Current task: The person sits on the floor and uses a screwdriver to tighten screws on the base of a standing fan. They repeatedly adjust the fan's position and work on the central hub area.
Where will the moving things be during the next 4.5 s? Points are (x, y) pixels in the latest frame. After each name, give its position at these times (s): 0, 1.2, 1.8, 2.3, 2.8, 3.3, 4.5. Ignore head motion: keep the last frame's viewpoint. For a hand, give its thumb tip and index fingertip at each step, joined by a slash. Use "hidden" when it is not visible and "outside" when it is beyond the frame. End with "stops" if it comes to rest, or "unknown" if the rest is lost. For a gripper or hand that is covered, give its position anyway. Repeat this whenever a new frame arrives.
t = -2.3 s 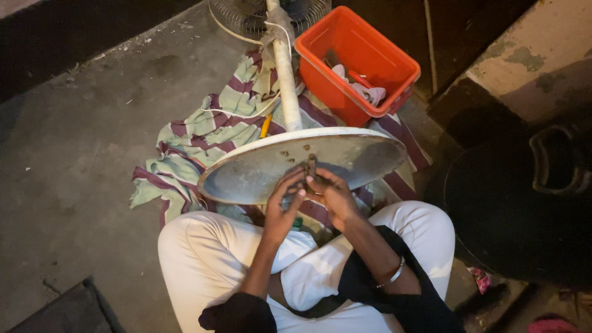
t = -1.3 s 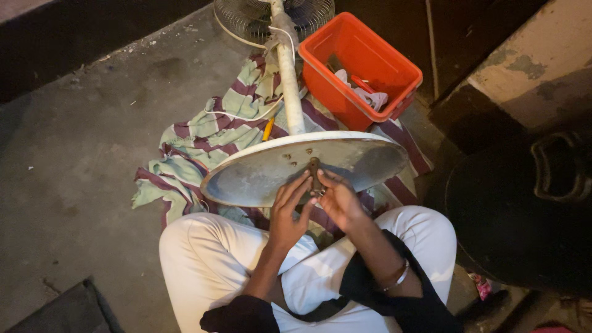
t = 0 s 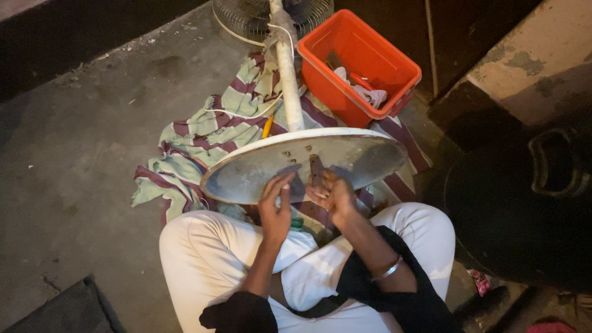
green-handled screwdriver: (297, 224) (290, 209) (315, 172) (369, 165) (370, 167) (356, 164) (302, 159)
left hand: (287, 186)/(292, 175) (269, 189)/(278, 179) (287, 190)/(290, 183) (313, 194)/(311, 179) (314, 194)/(309, 177) (316, 190)/(309, 176) (311, 188)/(316, 185)
right hand: (326, 180)/(318, 174) (288, 219)/(289, 201) (307, 182)/(311, 172) (364, 163)/(381, 150) (365, 161)/(379, 153) (344, 166)/(361, 157) (310, 182)/(313, 152)

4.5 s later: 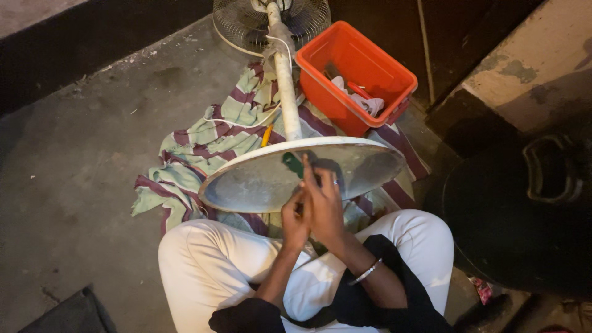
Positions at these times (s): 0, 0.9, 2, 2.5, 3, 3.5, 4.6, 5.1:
green-handled screwdriver: (297, 168) hidden hidden hidden hidden (335, 189) (276, 183) (267, 193)
rusty tubular socket spanner: hidden (313, 183) (311, 181) (310, 180) (310, 176) (310, 182) (310, 170) (309, 180)
left hand: (308, 196)/(312, 194) (311, 199)/(300, 189) (312, 198)/(306, 182) (310, 199)/(311, 181) (312, 199)/(311, 182) (311, 198)/(303, 184) (304, 198)/(304, 198) (306, 198)/(298, 186)
right hand: (306, 191)/(307, 161) (322, 183)/(317, 186) (310, 196)/(318, 185) (314, 199)/(320, 190) (318, 195)/(305, 195) (323, 186)/(317, 190) (303, 192)/(298, 178) (326, 182)/(317, 185)

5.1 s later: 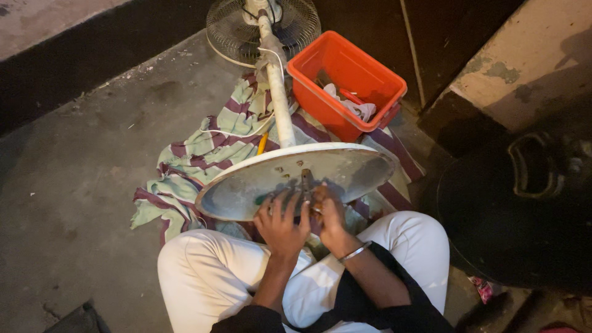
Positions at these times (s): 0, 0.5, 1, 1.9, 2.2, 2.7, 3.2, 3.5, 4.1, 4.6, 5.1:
green-handled screwdriver: (266, 199) (301, 195) (335, 191) (276, 182) (280, 196) (292, 197) (309, 192) (320, 189) (344, 181) (281, 179) (276, 197)
left hand: (304, 202)/(296, 191) (305, 201)/(301, 185) (309, 202)/(302, 186) (306, 203)/(305, 195) (306, 202)/(300, 204) (304, 201)/(292, 188) (308, 202)/(299, 182) (309, 203)/(304, 187) (310, 203)/(304, 193) (308, 208)/(306, 203) (307, 200)/(300, 205)
right hand: (325, 186)/(315, 190) (314, 195)/(301, 198) (326, 191)/(325, 194) (311, 187)/(318, 181) (323, 186)/(314, 190) (315, 191)/(300, 195) (312, 193)/(303, 195) (316, 192)/(315, 191) (319, 192)/(326, 190) (302, 196)/(307, 185) (313, 202)/(301, 205)

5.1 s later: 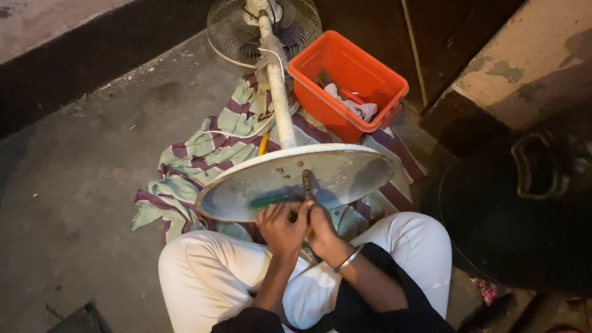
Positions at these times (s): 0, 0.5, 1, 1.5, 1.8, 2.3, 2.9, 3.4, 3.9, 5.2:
green-handled screwdriver: (276, 199) (307, 195) (344, 190) (292, 177) (272, 198) (307, 199) (341, 201) (313, 178) (286, 182) (344, 185)
left hand: (307, 202)/(300, 208) (307, 204)/(297, 206) (304, 204)/(296, 209) (297, 209)/(291, 209) (301, 207)/(293, 213) (307, 204)/(296, 214) (306, 204)/(298, 211) (307, 209)/(298, 208) (305, 207)/(298, 208) (307, 204)/(299, 208)
right hand: (313, 204)/(301, 207) (308, 204)/(300, 206) (316, 199)/(322, 189) (296, 202)/(306, 184) (313, 200)/(317, 192) (317, 199)/(293, 208) (325, 199)/(337, 197) (310, 200)/(323, 190) (314, 196)/(315, 189) (322, 190)/(317, 186)

